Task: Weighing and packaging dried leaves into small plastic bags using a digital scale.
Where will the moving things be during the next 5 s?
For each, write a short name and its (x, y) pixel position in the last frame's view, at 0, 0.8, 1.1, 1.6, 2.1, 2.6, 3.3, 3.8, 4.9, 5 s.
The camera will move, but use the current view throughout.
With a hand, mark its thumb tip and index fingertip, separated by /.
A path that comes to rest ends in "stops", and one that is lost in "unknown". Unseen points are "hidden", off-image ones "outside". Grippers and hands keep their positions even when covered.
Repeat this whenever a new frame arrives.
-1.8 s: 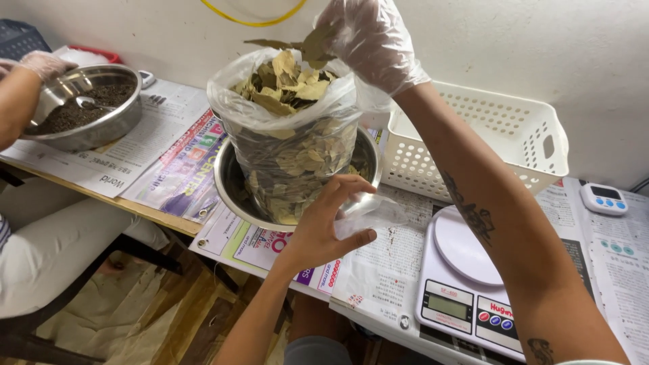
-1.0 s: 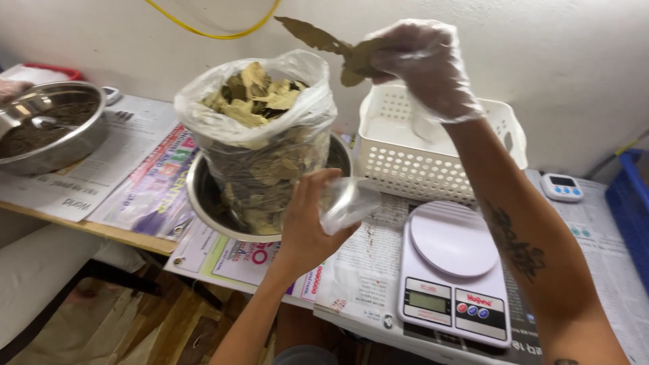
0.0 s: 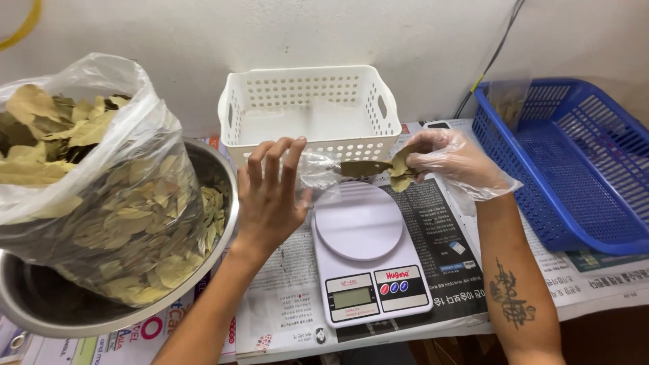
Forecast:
small clear plastic bag: (318, 170) (331, 194) (330, 197) (335, 194) (335, 203) (346, 204) (343, 192) (345, 201) stops
bunch of dried bay leaves: (390, 168) (355, 183) (341, 187) (343, 193) (343, 197) (348, 200) (343, 193) (341, 200) (345, 204) (347, 203)
left hand: (301, 187)/(301, 136) (334, 225)/(323, 156) (337, 215)/(315, 153) (348, 225)/(326, 155) (338, 216)/(328, 162) (338, 219)/(333, 162) (335, 211)/(327, 166) (343, 215)/(344, 185) (348, 219)/(342, 179) (349, 218)/(343, 178)
right hand: (404, 163)/(401, 152) (363, 174)/(365, 162) (356, 181)/(360, 169) (351, 190)/(355, 182) (369, 188)/(365, 181) (359, 183)/(364, 178) (374, 175)/(372, 176) (357, 190)/(364, 189) (352, 215)/(348, 196) (353, 212)/(353, 197)

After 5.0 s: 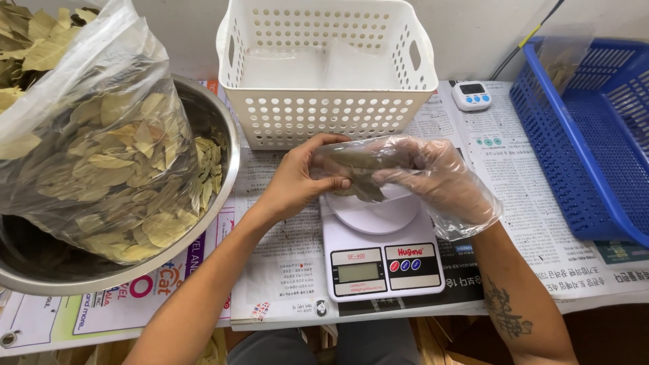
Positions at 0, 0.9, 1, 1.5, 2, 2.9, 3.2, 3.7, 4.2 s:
small clear plastic bag: (359, 170) (360, 158) (361, 156) (362, 168) (366, 164) (363, 163) (362, 166) (352, 161) (352, 162)
bunch of dried bay leaves: (358, 172) (357, 158) (357, 155) (358, 168) (360, 166) (356, 166) (349, 171) (341, 160) (341, 166)
left hand: (358, 191)/(355, 143) (354, 189)/(342, 129) (350, 179)/(331, 125) (355, 185)/(341, 127) (363, 188)/(354, 128) (356, 170)/(343, 119) (361, 177)/(359, 135) (357, 174)/(331, 124) (351, 163)/(326, 113)
right hand: (365, 185)/(365, 167) (377, 151)/(383, 136) (375, 151)/(382, 140) (356, 174)/(353, 155) (386, 159)/(380, 145) (375, 149)/(385, 148) (367, 153)/(381, 153) (366, 181)/(368, 162) (379, 150)/(379, 145)

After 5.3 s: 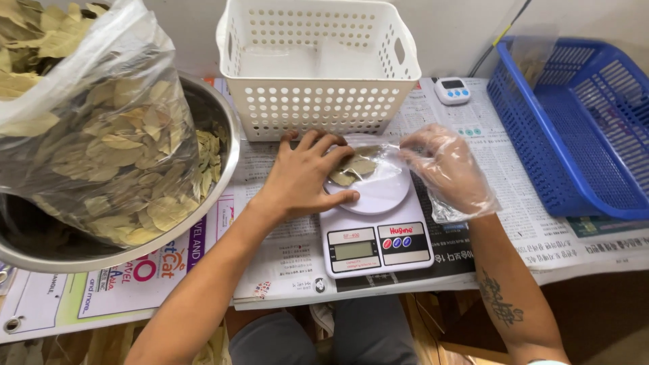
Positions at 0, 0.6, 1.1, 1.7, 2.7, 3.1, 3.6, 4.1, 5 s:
small clear plastic bag: (363, 167) (366, 166) (364, 167) (345, 159) (393, 162) (372, 166) (346, 172) (348, 172) (351, 174)
bunch of dried bay leaves: hidden hidden hidden hidden outside outside outside outside (59, 22)
left hand: (361, 198)/(351, 156) (366, 192)/(357, 135) (357, 178)/(351, 130) (348, 169)/(342, 135) (353, 171)/(341, 158) (356, 178)/(338, 170) (356, 173)/(350, 152) (356, 172)/(353, 145) (355, 180)/(359, 146)
right hand: (398, 158)/(394, 152) (403, 250)/(393, 244) (428, 236)/(425, 216) (348, 180)/(336, 170) outside outside unknown

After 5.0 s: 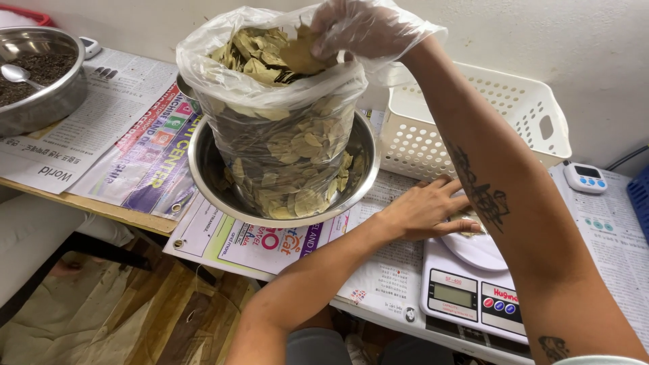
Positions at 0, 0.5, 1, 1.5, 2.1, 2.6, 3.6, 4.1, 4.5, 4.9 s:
small clear plastic bag: (469, 223) (479, 222) (493, 222) (496, 223) (501, 228) (499, 220) (493, 219) (494, 222) (487, 220) (493, 223)
bunch of dried bay leaves: hidden (470, 222) (483, 220) (487, 223) (486, 225) (476, 222) (471, 224) hidden hidden hidden
bunch of dried bay leaves: (306, 52) (372, 6) (566, 167) (571, 236) (532, 237) (512, 226) (493, 225) (489, 226) (476, 222) (484, 223)
left hand: (477, 229)/(482, 200) (477, 239)/(481, 191) (489, 249)/(489, 186) (493, 258)/(502, 185) (493, 256)/(501, 177) (493, 256)/(497, 175) (491, 252)/(491, 169) (487, 256)/(492, 177) stops
right hand: (315, 59)/(312, 55) outside (573, 175)/(578, 160) (585, 246)/(589, 234) (542, 238)/(547, 225) (535, 225)/(535, 215) (530, 224)/(534, 217) (536, 230)/(512, 227) (499, 236)/(489, 221) (522, 227)/(523, 221)

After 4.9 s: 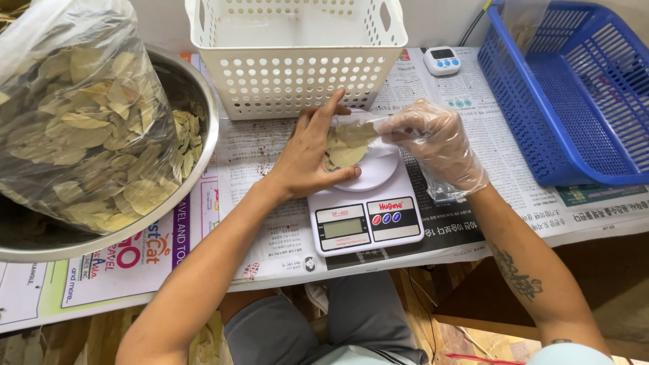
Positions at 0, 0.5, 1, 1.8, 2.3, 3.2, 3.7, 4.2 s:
small clear plastic bag: (355, 141) (360, 141) (355, 143) (363, 137) (364, 137) (339, 146) (336, 146) (358, 142)
bunch of dried bay leaves: hidden hidden (327, 148) (343, 150) (343, 149) hidden hidden hidden
bunch of dried bay leaves: (348, 144) (351, 146) (349, 147) (362, 141) (363, 141) (341, 149) (338, 145) (360, 144)
left hand: (362, 174)/(343, 91) (364, 177)/(344, 92) (364, 178)/(346, 86) (346, 140)/(340, 104) (336, 127)/(340, 106) (340, 153)/(333, 116) stops
right hand: (382, 135)/(381, 128) (375, 133)/(385, 124) (405, 94)/(407, 100) (389, 218)/(382, 208) (385, 216)/(380, 210) (352, 151)/(329, 120) (351, 156)/(328, 123) (410, 100)/(408, 85)

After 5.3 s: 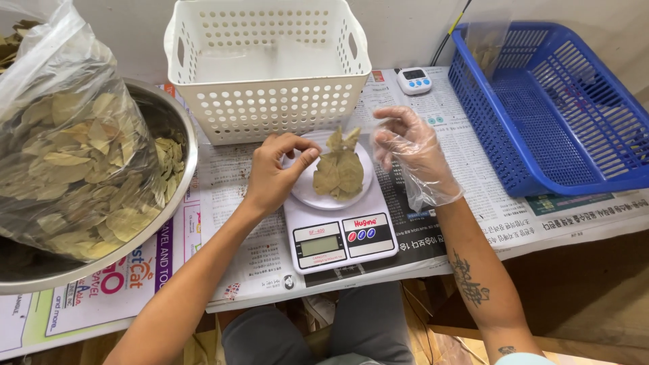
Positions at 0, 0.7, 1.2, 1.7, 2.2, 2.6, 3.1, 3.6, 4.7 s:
small clear plastic bag: (340, 162) (362, 116) (497, 65) (592, 23) (508, 59) (497, 53) (490, 67) (497, 49) (497, 49)
bunch of dried bay leaves: (340, 172) (360, 128) (488, 82) (586, 35) (501, 71) (491, 63) (482, 79) (495, 55) (495, 55)
left hand: (321, 153)/(321, 152) (382, 209)/(394, 222) unknown
right hand: (375, 136)/(376, 116) (379, 131)/(381, 127) (504, 91)/(504, 84) (611, 36)/(620, 25) (527, 65)/(525, 62) (503, 71)/(525, 56) (477, 104)/(487, 70) (496, 100)/(499, 68) (323, 93)/(309, 67)

